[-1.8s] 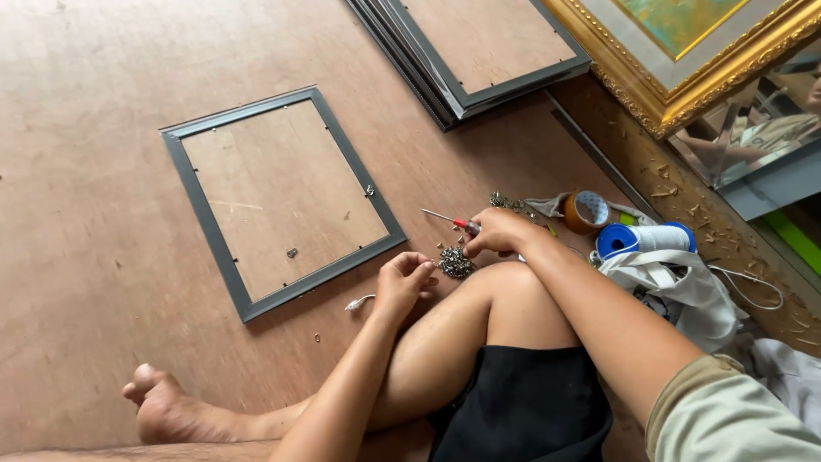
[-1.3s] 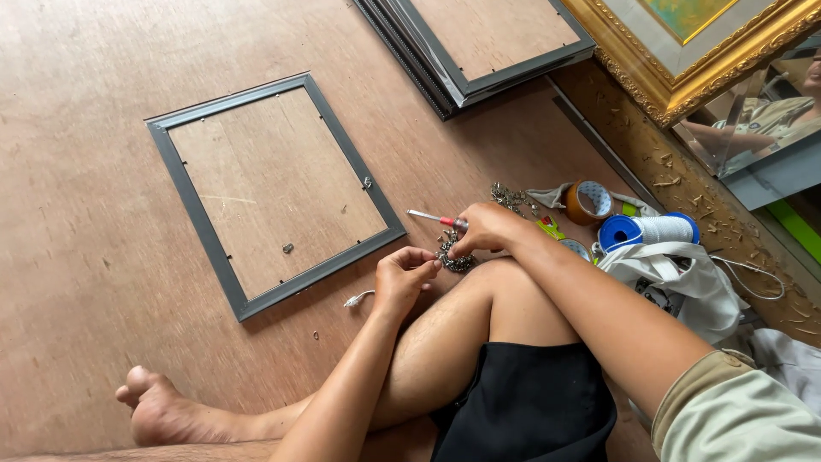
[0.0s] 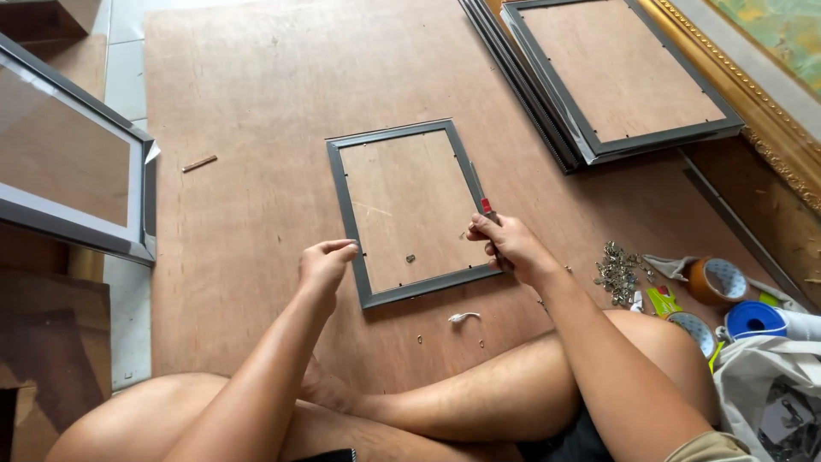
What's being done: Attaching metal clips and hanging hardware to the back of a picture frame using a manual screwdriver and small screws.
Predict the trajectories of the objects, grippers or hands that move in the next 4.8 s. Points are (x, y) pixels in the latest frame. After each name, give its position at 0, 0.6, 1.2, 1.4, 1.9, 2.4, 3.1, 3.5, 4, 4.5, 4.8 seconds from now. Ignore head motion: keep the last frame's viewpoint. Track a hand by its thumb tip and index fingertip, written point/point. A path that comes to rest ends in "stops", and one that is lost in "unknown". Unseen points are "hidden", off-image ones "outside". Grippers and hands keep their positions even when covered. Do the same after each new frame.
red and clear handled screwdriver: (489, 213) (553, 249) (568, 253) (571, 255) (570, 254) (572, 251) (574, 250) (576, 250) (579, 246) (564, 229) (564, 246)
left hand: (357, 250)/(351, 245) (471, 286)/(471, 277) (450, 275)/(448, 268) (451, 274)/(448, 266) (450, 274)/(447, 266) (449, 273)/(446, 266) (449, 274)/(446, 267) (450, 274)/(447, 266) (449, 272)/(446, 264) (379, 233)/(377, 229) (381, 243)/(378, 239)
right hand: (472, 213)/(472, 231) (552, 278)/(554, 272) (572, 289)/(573, 277) (570, 298)/(576, 283) (570, 296)/(575, 281) (573, 286)/(576, 274) (573, 286)/(577, 275) (575, 289)/(579, 278) (580, 268)/(584, 276) (556, 247)/(559, 250) (557, 265)/(564, 268)

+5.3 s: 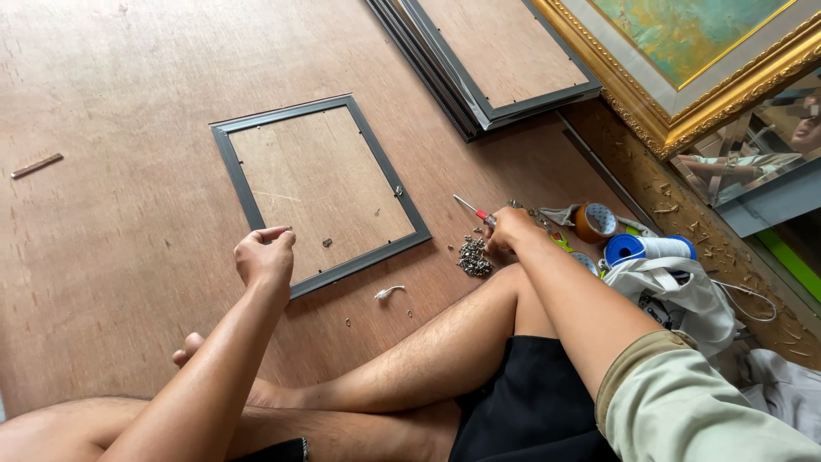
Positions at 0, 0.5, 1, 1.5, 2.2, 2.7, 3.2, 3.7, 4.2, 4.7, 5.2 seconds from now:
red and clear handled screwdriver: (484, 216) (472, 208) (368, 194) (354, 214) (355, 217) (357, 219) (417, 224) (366, 254) (343, 234) (341, 236) (339, 240)
dark grey picture frame: (319, 195) (329, 197) (344, 200) stops
small metal hanger clip: hidden hidden (359, 220) (337, 237) (338, 240) (339, 241) (325, 255) (325, 262) stops
left hand: (290, 241)/(288, 236) (309, 251)/(305, 245) (334, 251)/(334, 240) (338, 247)/(333, 237) (341, 249)/(335, 237) (341, 248)/(336, 235) (325, 262)/(321, 254) (322, 267)/(317, 261) stops
right hand: (486, 253)/(486, 239) (476, 230)/(479, 232) (358, 223)/(357, 213) (342, 235)/(343, 232) (340, 242)/(340, 234) (337, 241)/(343, 237) (406, 242)/(410, 241) (384, 260)/(374, 244) (354, 240)/(341, 228) (352, 242)/(338, 230) (356, 238)/(333, 240)

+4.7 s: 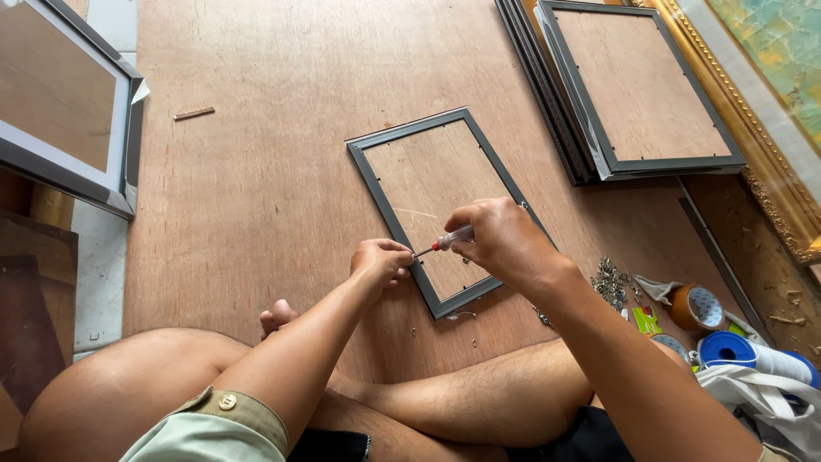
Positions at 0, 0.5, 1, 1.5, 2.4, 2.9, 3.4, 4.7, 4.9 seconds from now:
red and clear handled screwdriver: (449, 240) (446, 243) (437, 238) (433, 239) (427, 243) (435, 240) (438, 233) (434, 238) (430, 239)
right hand: (458, 249)/(449, 233) (462, 246)/(440, 241) (453, 236)/(434, 237) (439, 236)/(430, 242) (428, 231)/(426, 239) (454, 239)/(435, 237) (458, 245)/(427, 211) (443, 231)/(430, 236) (431, 218)/(444, 233)

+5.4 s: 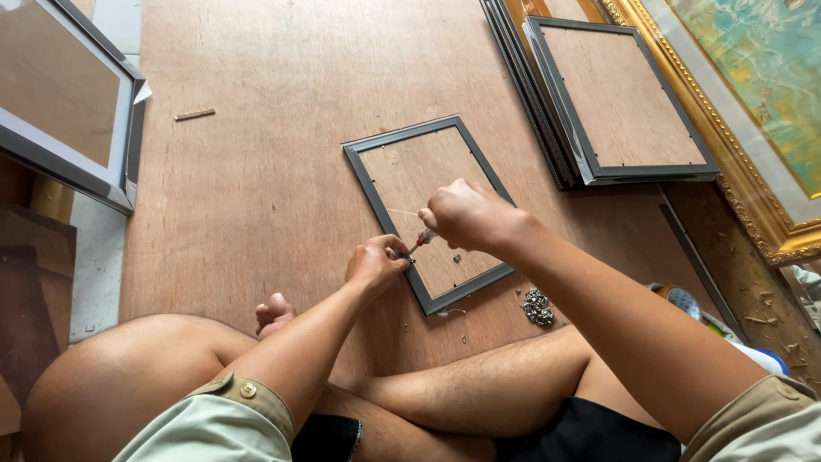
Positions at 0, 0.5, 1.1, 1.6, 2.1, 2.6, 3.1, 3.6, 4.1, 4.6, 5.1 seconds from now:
left hand: (405, 267)/(407, 256) (406, 268)/(406, 259) (407, 268)/(406, 258) (407, 268)/(407, 258) (406, 268)/(406, 258) (406, 268)/(406, 258) (405, 268)/(405, 260) (406, 268)/(406, 259) (403, 269)/(403, 260) (400, 268)/(389, 254) (400, 269)/(388, 254)
right hand: (426, 215)/(438, 231) (436, 219)/(437, 219) (439, 222)/(457, 221) (431, 220)/(441, 230) (432, 217)/(441, 232) (424, 212)/(436, 224) (428, 231)/(430, 240) (439, 240)/(432, 245) (454, 221)/(432, 230) (438, 238)/(407, 211) (422, 229)/(435, 233)

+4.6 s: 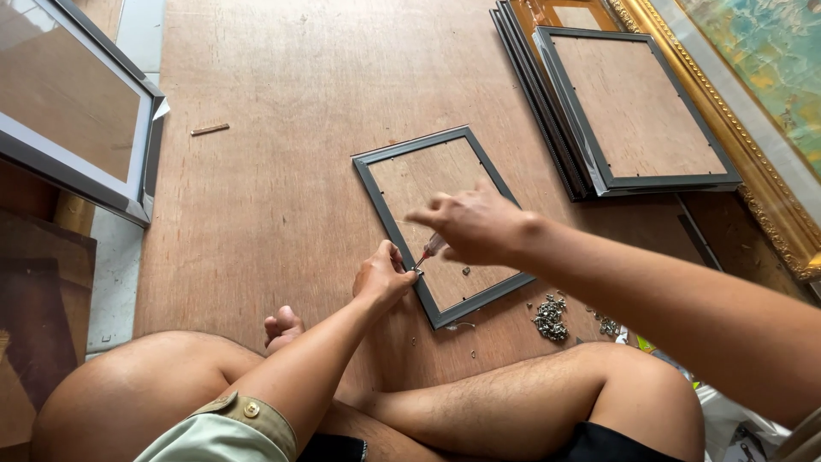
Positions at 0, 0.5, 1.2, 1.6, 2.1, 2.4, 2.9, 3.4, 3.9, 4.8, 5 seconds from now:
red and clear handled screwdriver: (434, 245) (428, 251) (434, 241) (425, 251) (425, 255) (431, 246) (427, 250) (429, 246) (423, 251) (449, 251) (505, 204)
right hand: (446, 250)/(415, 223) (430, 241)/(443, 245) (445, 250)/(414, 214) (423, 241)/(423, 248) (432, 249)/(431, 251) (464, 246)/(421, 234) (427, 250)/(430, 228) (431, 233)/(427, 246) (426, 249)/(419, 245) (454, 245)/(460, 247) (514, 211)/(492, 216)

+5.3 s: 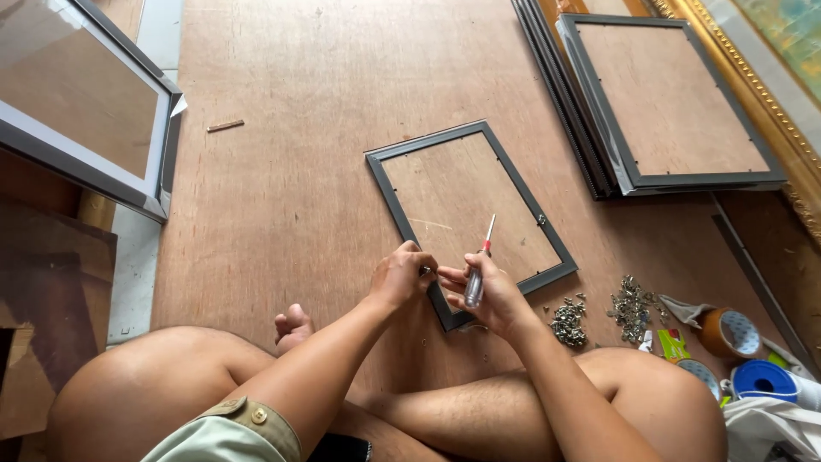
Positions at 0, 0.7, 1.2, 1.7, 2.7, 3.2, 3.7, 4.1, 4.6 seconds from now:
red and clear handled screwdriver: (481, 263) (481, 260) (480, 256) (474, 241) (456, 246) (450, 247) (450, 248) (442, 251) (438, 248)
right hand: (470, 256)/(471, 274) (472, 247)/(470, 262) (472, 242)/(470, 256) (495, 262)/(489, 241) (477, 247)/(454, 241) (469, 248)/(466, 244) (463, 246)/(465, 242) (457, 235)/(454, 256) (443, 242)/(440, 239)

